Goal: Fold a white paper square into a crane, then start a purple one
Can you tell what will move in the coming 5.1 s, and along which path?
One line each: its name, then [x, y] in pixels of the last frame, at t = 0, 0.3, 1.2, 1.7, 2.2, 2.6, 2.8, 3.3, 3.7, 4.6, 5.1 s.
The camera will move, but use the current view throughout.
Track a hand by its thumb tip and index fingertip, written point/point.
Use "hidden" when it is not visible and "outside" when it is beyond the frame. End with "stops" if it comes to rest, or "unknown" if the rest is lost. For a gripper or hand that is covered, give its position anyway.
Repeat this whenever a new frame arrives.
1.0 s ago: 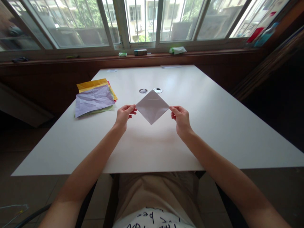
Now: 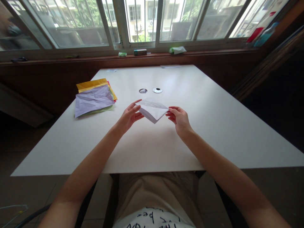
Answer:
white folded paper square: [153, 110] [153, 110] [146, 111] [145, 112] [149, 117] [152, 119] [152, 120] [151, 120] [151, 121] [155, 120] [156, 119]
left hand: [140, 106]/[143, 100] [143, 111]/[142, 99] [139, 113]/[137, 102] [137, 111]/[137, 102] [141, 113]/[142, 107] [143, 116]/[146, 110] [144, 116]/[146, 110] [147, 119]/[143, 107] [143, 120]/[145, 111] [152, 120]/[148, 122] [153, 125]/[159, 120]
right hand: [169, 109]/[170, 109] [169, 109]/[170, 109] [164, 112]/[164, 112] [162, 113]/[162, 113] [154, 120]/[155, 108] [160, 119]/[156, 108] [162, 119]/[155, 109] [162, 120]/[154, 113] [163, 121]/[153, 113] [160, 115]/[157, 112] [164, 118]/[160, 114]

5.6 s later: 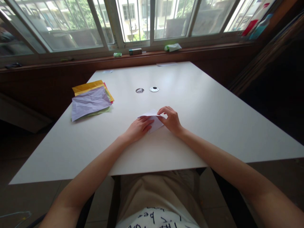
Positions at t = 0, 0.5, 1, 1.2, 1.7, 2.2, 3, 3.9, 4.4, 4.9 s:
white folded paper square: [154, 121] [155, 121] [153, 119] [153, 119] [153, 118] [150, 116] [149, 116] [157, 129] stops
left hand: [151, 127]/[155, 121] [150, 126]/[155, 121] [151, 127]/[153, 121] [151, 127]/[154, 121] [151, 128]/[153, 119] [148, 124]/[150, 113] [148, 124]/[148, 114] [154, 139]/[159, 118] [156, 141]/[161, 120] [159, 138]/[161, 120]
right hand: [157, 115]/[159, 116] [158, 114]/[159, 116] [161, 116]/[159, 116] [161, 115]/[159, 115] [161, 114]/[158, 111] [163, 116]/[155, 117] [159, 116]/[154, 117] [165, 132]/[163, 133] [163, 132]/[160, 133] [161, 131]/[160, 132]

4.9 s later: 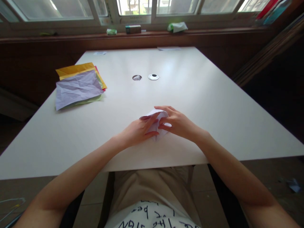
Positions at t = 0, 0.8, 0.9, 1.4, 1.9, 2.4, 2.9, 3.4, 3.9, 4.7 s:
white folded paper square: [157, 124] [154, 121] [154, 121] [154, 121] [154, 121] [155, 120] [154, 117] [151, 115] stops
left hand: [156, 133]/[160, 112] [156, 134]/[160, 119] [156, 134]/[160, 122] [158, 138]/[159, 126] [158, 140]/[159, 127] [158, 139]/[158, 124] [156, 134]/[155, 121] [155, 128]/[153, 120] [154, 128]/[154, 119] [158, 121]/[153, 121]
right hand: [160, 125]/[159, 126] [161, 125]/[159, 129] [160, 126]/[160, 129] [160, 126]/[159, 128] [160, 126]/[157, 127] [161, 124]/[153, 117] [155, 124]/[157, 99] [155, 122]/[152, 109] [155, 121]/[151, 107] [154, 123]/[149, 111]

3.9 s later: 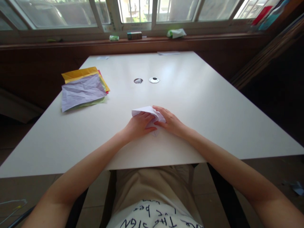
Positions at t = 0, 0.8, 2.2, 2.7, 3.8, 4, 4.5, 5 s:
left hand: [155, 128]/[155, 119] [159, 121]/[153, 122] [155, 120]/[153, 121] [154, 123]/[154, 123] [153, 123]/[151, 127] [153, 122]/[151, 126] [151, 120]/[152, 122] [150, 121]/[152, 119]

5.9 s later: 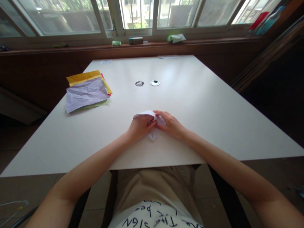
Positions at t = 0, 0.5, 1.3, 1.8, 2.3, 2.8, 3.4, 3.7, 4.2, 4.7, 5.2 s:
left hand: [155, 121]/[151, 126] [157, 125]/[152, 126] [153, 124]/[156, 122] [159, 123]/[154, 125] [154, 121]/[155, 121] [154, 123]/[153, 121] stops

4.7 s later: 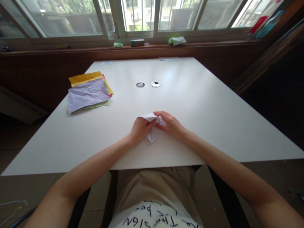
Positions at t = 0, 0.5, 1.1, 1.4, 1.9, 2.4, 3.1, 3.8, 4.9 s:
left hand: [154, 120]/[154, 121] [154, 121]/[153, 120] [156, 122]/[156, 119] [154, 121]/[156, 119] [153, 120]/[155, 119] [152, 122]/[154, 110] [146, 122]/[155, 117] [150, 125]/[157, 119] [149, 114]/[145, 113]
right hand: [156, 124]/[153, 115] [155, 124]/[152, 114] [155, 125]/[152, 115] [155, 124]/[152, 115] [157, 122]/[154, 114] [158, 122]/[155, 114] [159, 122]/[155, 113] [158, 123]/[154, 114] [156, 130]/[155, 124]

